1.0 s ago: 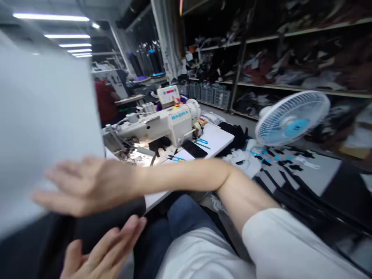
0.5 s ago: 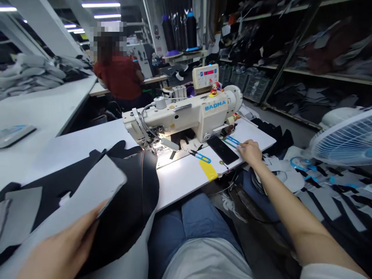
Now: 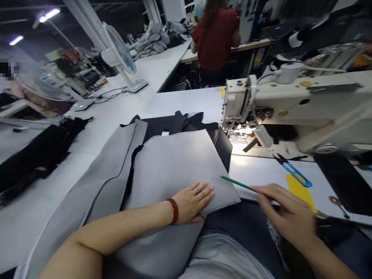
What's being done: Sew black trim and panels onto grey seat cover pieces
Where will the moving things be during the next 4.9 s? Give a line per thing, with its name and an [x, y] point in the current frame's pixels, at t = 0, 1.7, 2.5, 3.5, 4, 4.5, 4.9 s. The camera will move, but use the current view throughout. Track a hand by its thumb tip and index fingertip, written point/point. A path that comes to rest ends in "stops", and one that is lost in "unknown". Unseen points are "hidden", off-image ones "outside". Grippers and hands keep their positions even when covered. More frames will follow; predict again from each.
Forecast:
grey and black seat cover piece: [171, 178] [177, 186] [185, 182] [187, 174] [192, 172] stops
green marking pen: [247, 188] outside stops
left hand: [203, 222]/[213, 195] [191, 155]/[190, 152] [221, 139]/[219, 139] [222, 136]/[222, 139] [222, 135]/[218, 138] [221, 134]/[222, 136] [222, 158]/[226, 150]
right hand: [263, 198]/[254, 195] [243, 184]/[231, 169] [206, 200]/[208, 211] [209, 203]/[212, 209] [212, 198]/[214, 205] [214, 198]/[216, 205] [217, 203]/[218, 213]

